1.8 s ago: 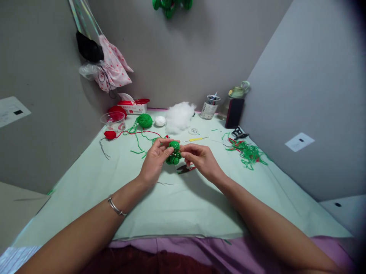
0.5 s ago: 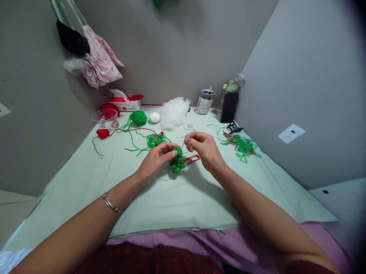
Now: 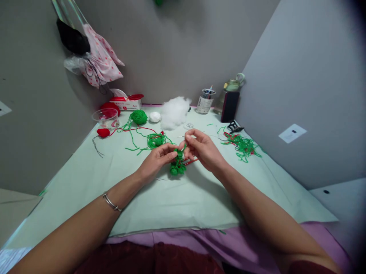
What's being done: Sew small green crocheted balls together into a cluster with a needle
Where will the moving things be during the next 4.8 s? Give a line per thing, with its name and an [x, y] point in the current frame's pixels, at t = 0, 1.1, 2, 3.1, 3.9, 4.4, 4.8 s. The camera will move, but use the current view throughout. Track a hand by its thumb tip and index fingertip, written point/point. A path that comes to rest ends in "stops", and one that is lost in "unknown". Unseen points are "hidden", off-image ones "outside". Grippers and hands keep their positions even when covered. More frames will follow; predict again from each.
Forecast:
green crocheted ball cluster: [178, 164] [171, 149] [174, 154] [173, 158] [172, 170] [170, 161] [166, 155]
sewing needle: [185, 142] [178, 142] hidden [177, 144] [187, 134] hidden hidden
left hand: [179, 152]/[181, 150] [167, 142]/[169, 136] [174, 150]/[172, 141] [179, 154]/[177, 144] [181, 158]/[183, 156] [173, 148]/[178, 147] [169, 144]/[173, 137]
right hand: [183, 135]/[186, 139] [184, 144]/[182, 150] [180, 148]/[180, 152] [180, 148]/[180, 151] [187, 134]/[195, 139] [197, 139]/[198, 141] [195, 161]/[191, 162]

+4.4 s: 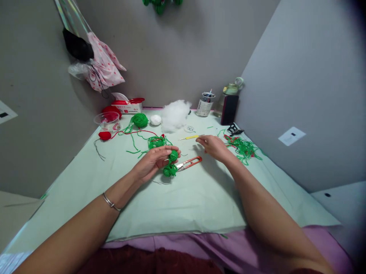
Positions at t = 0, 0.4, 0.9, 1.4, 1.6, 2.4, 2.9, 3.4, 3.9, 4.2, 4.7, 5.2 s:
green crocheted ball cluster: [171, 164] [167, 158] [167, 156] [170, 159] [167, 156] [183, 178] [185, 180] stops
red-handled thread snips: [190, 163] [188, 162] [183, 145] [180, 149] [192, 147] [193, 158] stops
small red and green crocheted piece with yarn tail: hidden hidden hidden hidden hidden hidden hidden [170, 148] [174, 149] [185, 152] [185, 149] [182, 154]
left hand: [174, 151]/[179, 150] [170, 148]/[174, 140] [171, 149]/[172, 134] [174, 154]/[177, 137] [170, 148]/[171, 133] [168, 142]/[171, 134] [159, 148]/[160, 143] [155, 144]/[159, 140] [163, 142]/[165, 138] [178, 155]/[180, 158] [164, 143]/[167, 149] [180, 160]/[179, 160]
right hand: [198, 142]/[199, 144] [196, 164]/[192, 165] [187, 145]/[186, 153] [181, 147]/[185, 157] [195, 149]/[194, 154] [182, 173]/[175, 171] [178, 170]/[176, 170] [177, 148]/[174, 150] [177, 145]/[176, 148] [186, 148]/[188, 150] [185, 144]/[189, 145] [182, 150]/[183, 151]

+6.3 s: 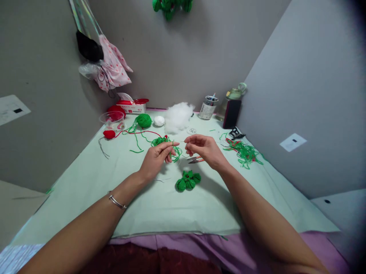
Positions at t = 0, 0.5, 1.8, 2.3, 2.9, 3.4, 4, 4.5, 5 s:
left hand: [174, 147]/[179, 144] [176, 152]/[183, 142] [176, 152]/[180, 141] [176, 152]/[181, 143] [177, 151]/[181, 157] [178, 150]/[179, 163] [175, 149]/[178, 139] [177, 152]/[183, 142] [176, 153]/[182, 141]
right hand: [186, 145]/[184, 143] [178, 149]/[179, 149] [178, 151]/[178, 155] [178, 152]/[178, 157] [177, 153]/[177, 157] [176, 152]/[176, 155] [180, 147]/[180, 152] [179, 149]/[176, 152] [179, 149]/[177, 156]

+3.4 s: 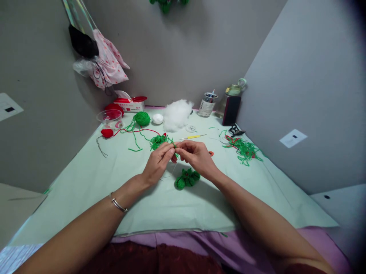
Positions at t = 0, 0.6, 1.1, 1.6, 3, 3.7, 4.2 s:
left hand: [177, 148]/[178, 161] [174, 146]/[177, 136] [176, 150]/[182, 139] [175, 151]/[181, 139] [175, 153]/[180, 145] [174, 155]/[180, 151] [173, 149]/[172, 148]

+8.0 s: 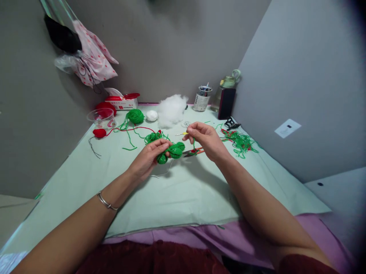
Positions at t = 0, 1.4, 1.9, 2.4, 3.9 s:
small red and green crocheted piece with yarn tail: [194, 151] [182, 147] [182, 150] [184, 150] [181, 160]
left hand: [171, 143]/[171, 146] [168, 147]/[175, 140] [174, 150]/[178, 152] [172, 154]/[178, 143] [173, 150]/[174, 138]
right hand: [186, 128]/[188, 133] [184, 132]/[185, 134] [182, 133]/[183, 136] [182, 134]/[183, 135] [176, 142]/[176, 142]

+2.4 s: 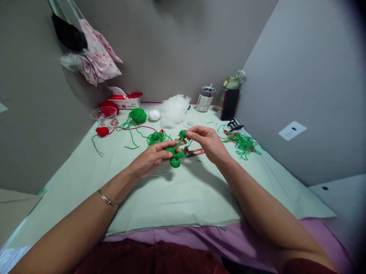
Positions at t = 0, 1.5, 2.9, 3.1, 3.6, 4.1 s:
green crocheted ball cluster: [178, 150] [176, 145] [163, 140] [163, 138] [160, 134] [161, 135]
small red and green crocheted piece with yarn tail: [186, 150] [184, 160] hidden [179, 157] [175, 163] [174, 160]
left hand: [175, 154]/[181, 143] [175, 150]/[177, 137] [173, 148]/[170, 123] [169, 143]/[166, 120] [169, 144]/[164, 119] [167, 144]/[171, 130]
right hand: [185, 133]/[186, 135] [179, 141]/[179, 141] [176, 153]/[177, 153] [177, 150]/[178, 151] [175, 154]/[175, 157] [176, 155]/[171, 159]

